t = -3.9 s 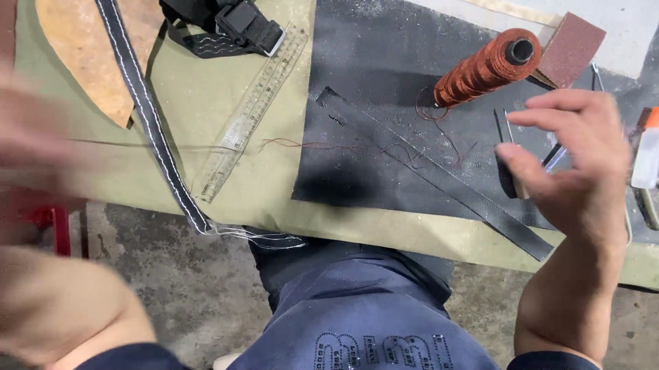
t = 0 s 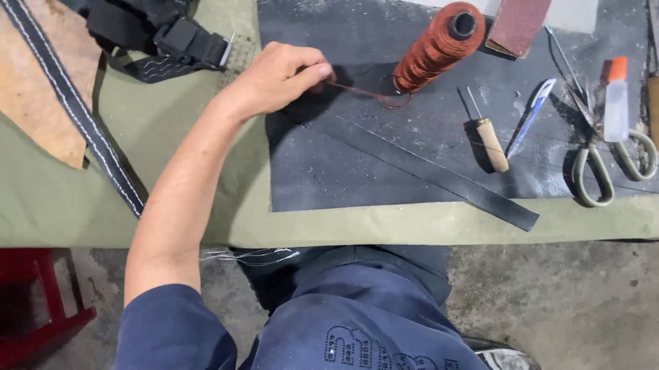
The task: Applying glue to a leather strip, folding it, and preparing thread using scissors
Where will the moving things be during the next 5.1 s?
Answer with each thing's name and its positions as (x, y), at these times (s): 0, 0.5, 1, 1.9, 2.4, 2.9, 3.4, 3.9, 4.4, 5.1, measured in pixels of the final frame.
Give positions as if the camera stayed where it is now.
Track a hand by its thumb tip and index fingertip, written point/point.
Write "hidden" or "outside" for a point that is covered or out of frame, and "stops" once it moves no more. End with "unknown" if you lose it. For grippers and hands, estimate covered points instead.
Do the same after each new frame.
length of reddish-brown thread: (360, 91) (451, 87) (628, 78) (521, 94) (256, 128) (229, 173) (233, 169) (236, 168) (279, 161) (290, 158)
left hand: (327, 68)/(327, 87) (322, 70)/(320, 66) (640, 143)/outside outside/(464, 11) unknown

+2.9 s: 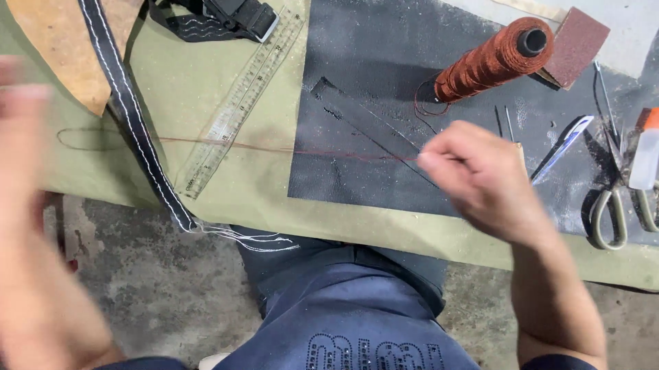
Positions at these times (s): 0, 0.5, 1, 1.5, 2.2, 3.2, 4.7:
length of reddish-brown thread: (263, 150) (267, 147) (267, 147) (311, 148) (324, 147) (304, 153) (292, 142)
metal scissors with gray-green handles: (621, 180) (621, 180) (621, 180) (621, 180) (623, 181) (611, 221) (427, 229)
left hand: (40, 94)/(25, 60) (354, 165)/(348, 182) (381, 169)/(386, 132) (403, 148)/(407, 154) (409, 147)/(411, 150) (398, 152)/(404, 154) (344, 165)/(350, 163)
right hand: (424, 156)/(431, 170) (401, 154)/(398, 166) (398, 150)/(401, 153) (461, 152)/(462, 145) (609, 202)/(651, 192) (580, 252)/(613, 253) (466, 252)/(413, 270)

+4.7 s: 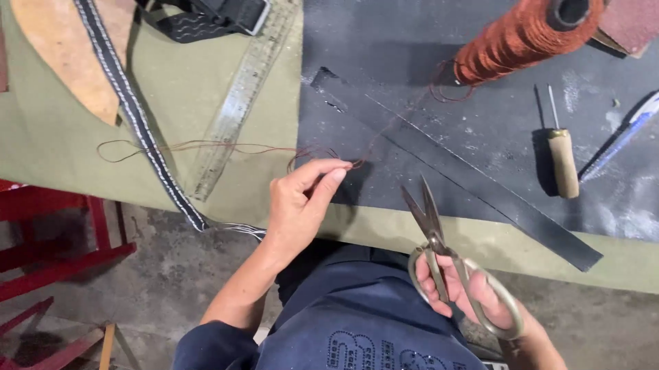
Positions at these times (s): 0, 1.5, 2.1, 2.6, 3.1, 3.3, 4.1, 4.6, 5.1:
length of reddish-brown thread: (283, 150) (230, 126) (175, 134) (219, 139) (230, 134) (230, 131) (228, 124) (228, 119) (255, 130)
metal scissors with gray-green handles: (437, 243) (392, 174) (420, 163) (441, 148) (465, 133) (459, 121) (446, 101) (443, 97) (473, 74)
left hand: (340, 172)/(350, 169) (317, 164)/(326, 157) (387, 126)/(401, 72) (399, 86)/(412, 92) (433, 69)/(425, 106) (434, 67)/(422, 102) (413, 52)/(397, 95) (411, 52)/(391, 94) (432, 79)/(412, 116)
right hand: (478, 274)/(423, 283) (389, 181)/(389, 205) (423, 182)/(410, 207) (461, 163)/(423, 193) (495, 142)/(440, 177) (493, 134)/(430, 165) (487, 103)/(429, 158) (477, 98)/(429, 155) (519, 68)/(447, 133)

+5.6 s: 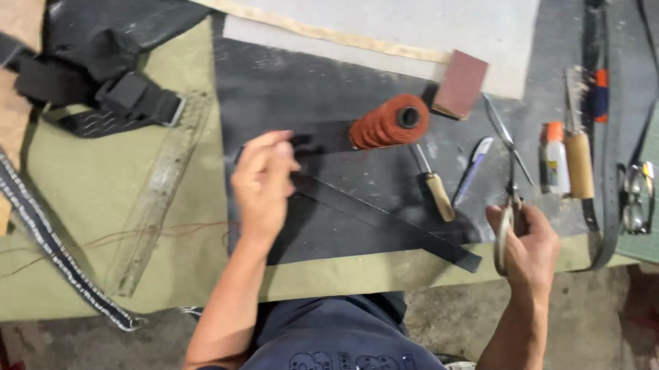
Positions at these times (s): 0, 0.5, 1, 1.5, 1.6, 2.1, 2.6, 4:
length of reddish-brown thread: (211, 225) (208, 236) (249, 246) stops
metal scissors with gray-green handles: (511, 202) (559, 190) (554, 184) stops
small glue bottle with orange cap: (556, 158) (556, 158) (556, 158) (582, 143) (576, 148) (462, 236) (465, 235) (626, 206)
spool of rust-orange thread: (389, 122) (389, 122) (389, 122) (389, 122) (389, 122) (389, 122) (389, 122) (582, 107)
left hand: (283, 149)/(298, 165) (256, 183)/(263, 185) (268, 190)/(254, 173) (280, 215)/(273, 219) (322, 225)/(317, 228) (462, 231)/(465, 210) (458, 224)/(464, 210) (373, 267)/(380, 263)
right hand: (492, 211)/(499, 219) (539, 196)/(550, 222) (571, 164)/(586, 167) (572, 160)/(584, 161) (565, 171)/(580, 177) (460, 250)/(455, 228) (454, 248)/(447, 225) (550, 108)/(589, 98)

